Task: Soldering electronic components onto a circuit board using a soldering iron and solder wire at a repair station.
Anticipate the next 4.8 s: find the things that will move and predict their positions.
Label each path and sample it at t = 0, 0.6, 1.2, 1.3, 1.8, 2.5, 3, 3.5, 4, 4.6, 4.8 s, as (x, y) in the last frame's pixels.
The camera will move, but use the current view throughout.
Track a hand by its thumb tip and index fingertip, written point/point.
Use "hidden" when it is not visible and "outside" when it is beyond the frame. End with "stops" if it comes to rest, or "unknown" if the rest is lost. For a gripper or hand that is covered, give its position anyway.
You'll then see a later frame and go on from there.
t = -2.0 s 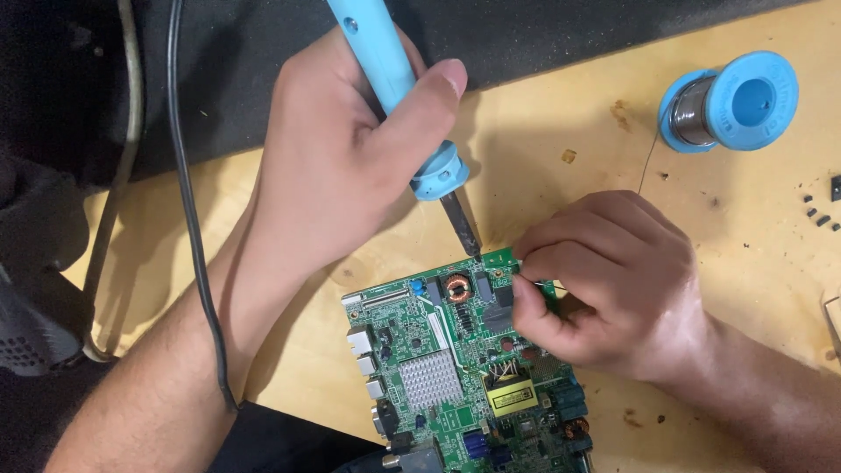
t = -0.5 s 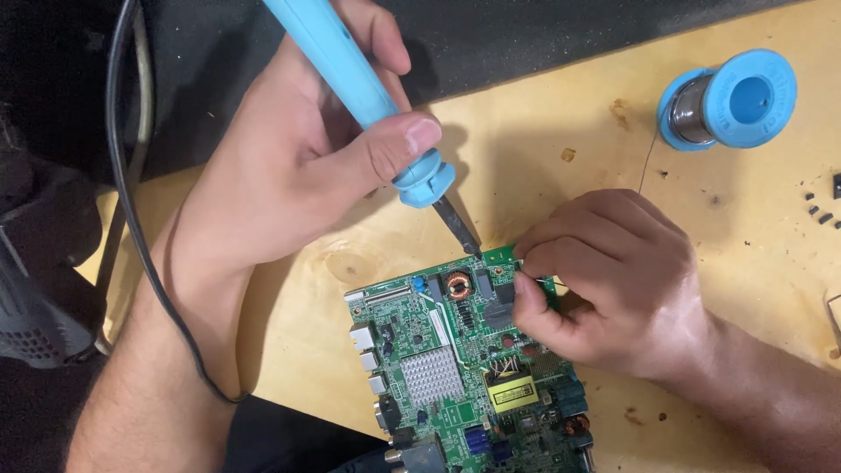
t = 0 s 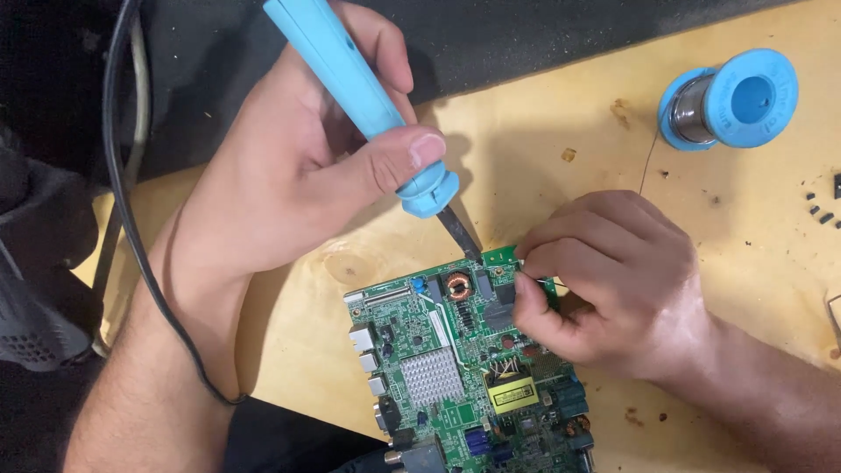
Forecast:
blue soldering iron: (378, 121) (371, 115) (360, 114) (364, 113) (366, 113) (370, 113) (372, 115) (366, 112) (368, 114) stops
left hand: (437, 144)/(402, 88) (431, 135)/(393, 84) (422, 117)/(381, 94) (425, 120)/(382, 93) (429, 123)/(386, 93) (431, 120)/(386, 97) (431, 118)/(386, 97) (426, 115)/(383, 96) (428, 117)/(382, 97) stops

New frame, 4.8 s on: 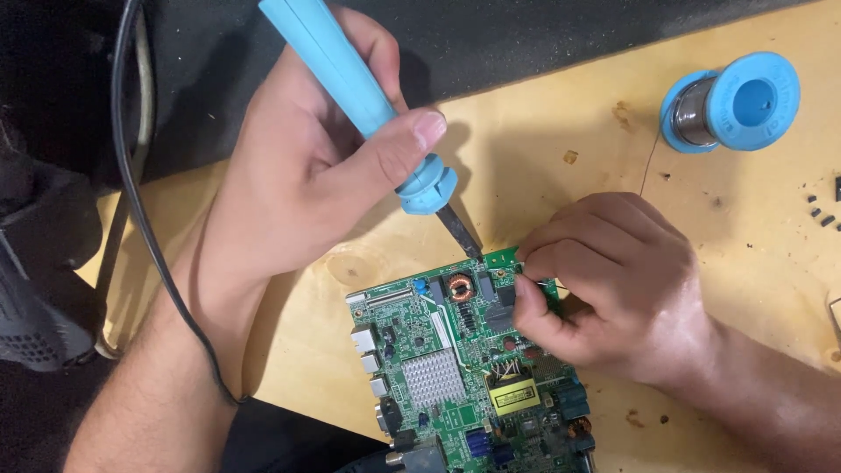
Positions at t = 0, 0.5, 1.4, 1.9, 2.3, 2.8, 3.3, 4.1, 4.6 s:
blue soldering iron: (376, 118) (368, 117) (371, 117) (377, 118) (372, 121) (375, 120) (369, 114) (366, 64) (376, 62)
strand of solder wire: (511, 268) (511, 268) (511, 269) (511, 269) (511, 268) (511, 268) (512, 268) (512, 239) (507, 249)
left hand: (437, 119)/(391, 101) (428, 114)/(385, 100) (432, 113)/(387, 98) (439, 117)/(394, 102) (435, 116)/(390, 101) (435, 115)/(390, 100) (429, 104)/(383, 89) (397, 23)/(348, 34) (402, 23)/(354, 37)
right hand: (519, 266)/(536, 274) (520, 265)/(535, 275) (518, 265)/(534, 276) (518, 266)/(535, 276) (518, 265)/(536, 277) (517, 265)/(535, 276) (520, 265)/(536, 275) (525, 241)/(547, 250) (515, 248)/(544, 263)

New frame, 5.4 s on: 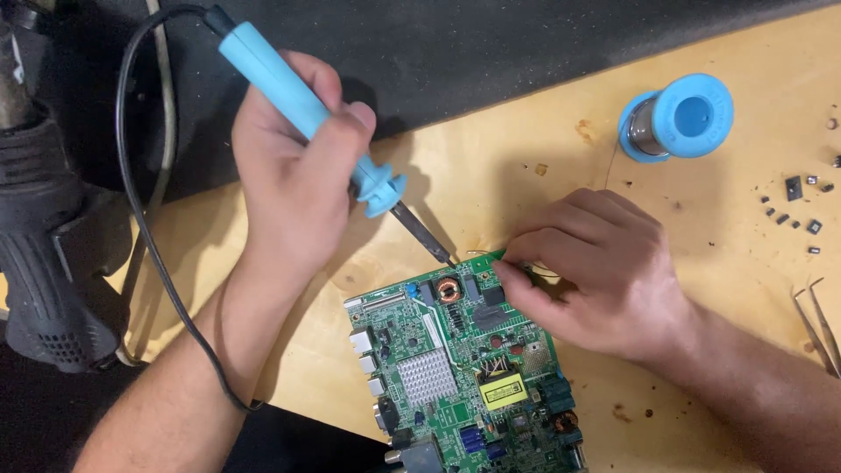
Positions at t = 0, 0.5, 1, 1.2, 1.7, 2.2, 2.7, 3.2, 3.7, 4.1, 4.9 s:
blue soldering iron: (335, 141) (356, 161) (353, 167) (354, 172) (353, 180) (356, 185) (348, 173) (354, 175) (354, 175) (353, 190) (339, 229)
strand of solder wire: (491, 255) (492, 271) (491, 271) (490, 272) (488, 271) (487, 272) (494, 269) stops
left hand: (359, 110)/(335, 116) (392, 135)/(365, 143) (393, 139)/(362, 147) (393, 144)/(364, 154) (398, 153)/(364, 162) (399, 158)/(365, 169) (390, 147)/(358, 153) (397, 148)/(366, 156) (400, 150)/(369, 158) (408, 171)/(375, 171) (392, 196)/(358, 202)

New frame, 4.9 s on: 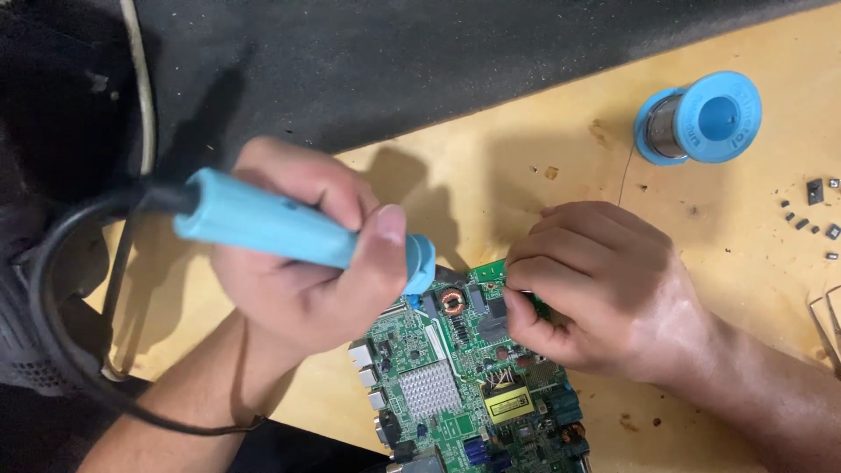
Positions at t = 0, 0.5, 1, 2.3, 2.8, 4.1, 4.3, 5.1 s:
blue soldering iron: (335, 246) (340, 216) (344, 208) (343, 209) (335, 206) (340, 206) (343, 207) (344, 192)
left hand: (393, 209)/(355, 215) (397, 185)/(362, 193) (397, 177)/(365, 186) (397, 178)/(363, 187) (390, 173)/(356, 183) (394, 176)/(359, 182) (394, 175)/(364, 188) (402, 158)/(344, 161)

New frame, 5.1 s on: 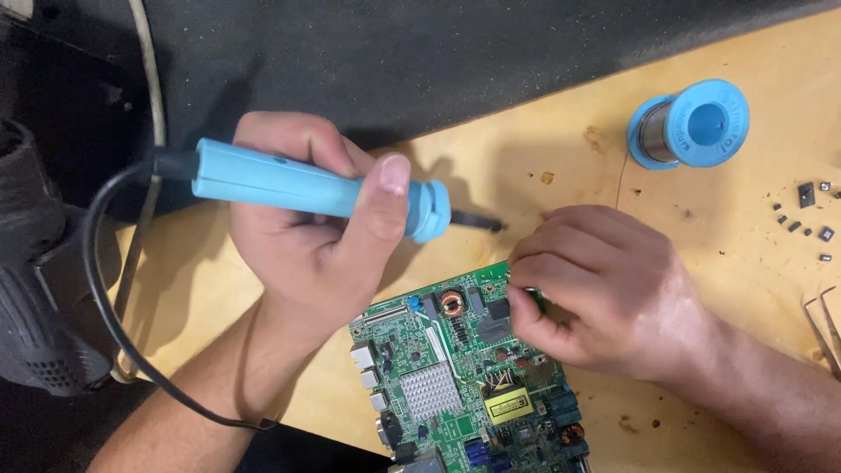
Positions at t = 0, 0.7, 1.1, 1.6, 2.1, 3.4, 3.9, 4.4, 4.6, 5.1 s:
blue soldering iron: (344, 197) (310, 183) (368, 136) (378, 169) (372, 177) (308, 183) (307, 187) (300, 186) (305, 187) (288, 204)
strand of solder wire: (505, 279) (542, 252) (554, 241) (559, 215) (555, 178) (611, 162) (588, 168) (592, 175) (575, 183) (580, 191)
left hand: (400, 164)/(345, 167) (348, 138)/(300, 155) (405, 111)/(354, 123) (434, 151)/(380, 140) (425, 158)/(366, 145) (287, 139)/(308, 155) (283, 138)/(299, 154) (279, 136)/(294, 152) (284, 142)/(297, 155) (280, 154)/(297, 172)
right hand: (509, 273)/(521, 283) (566, 245)/(570, 265) (571, 247)/(575, 252) (576, 219)/(573, 226) (572, 180)/(572, 190) (636, 167)/(642, 164) (614, 170)/(620, 202) (623, 176)/(624, 206) (604, 188)/(615, 225) (598, 196)/(595, 203)

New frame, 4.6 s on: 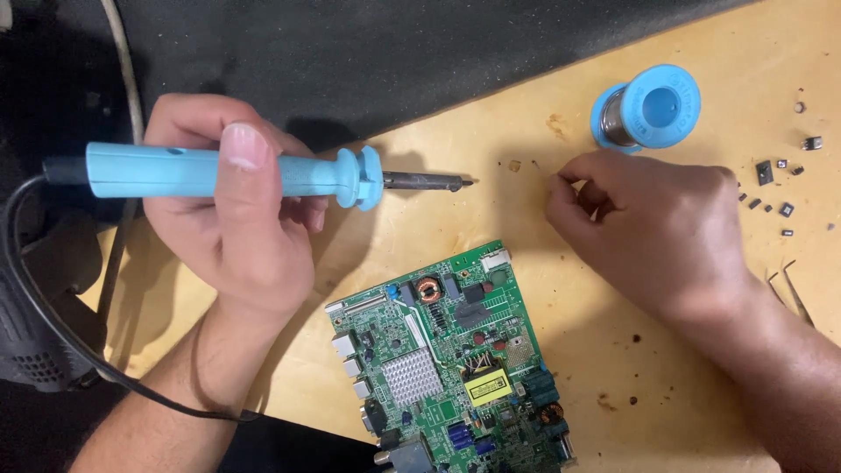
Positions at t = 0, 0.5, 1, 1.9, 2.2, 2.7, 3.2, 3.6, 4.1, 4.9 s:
blue soldering iron: (272, 176) (256, 192) (291, 201) (308, 212) stops
strand of solder wire: (547, 172) (549, 178) (490, 254) (479, 256) (485, 248) (498, 230) (479, 265) (477, 269) (475, 269) (480, 256)
left hand: (245, 131)/(264, 148) (242, 143)/(266, 164) (301, 145)/(324, 187) (334, 170)/(334, 201) (337, 167)/(335, 200) (334, 167)/(333, 206) (340, 174)/(338, 201) (342, 174)/(339, 200) (343, 176)/(340, 203) (337, 170)/(335, 196)
right hand: (574, 175)/(587, 211) (566, 182)/(563, 188) (504, 259)/(502, 244) (510, 263)/(492, 248) (526, 252)/(499, 238) (518, 237)/(520, 230) (504, 267)/(488, 255) (500, 263)/(485, 260) (498, 271)/(485, 262) (501, 257)/(489, 251)

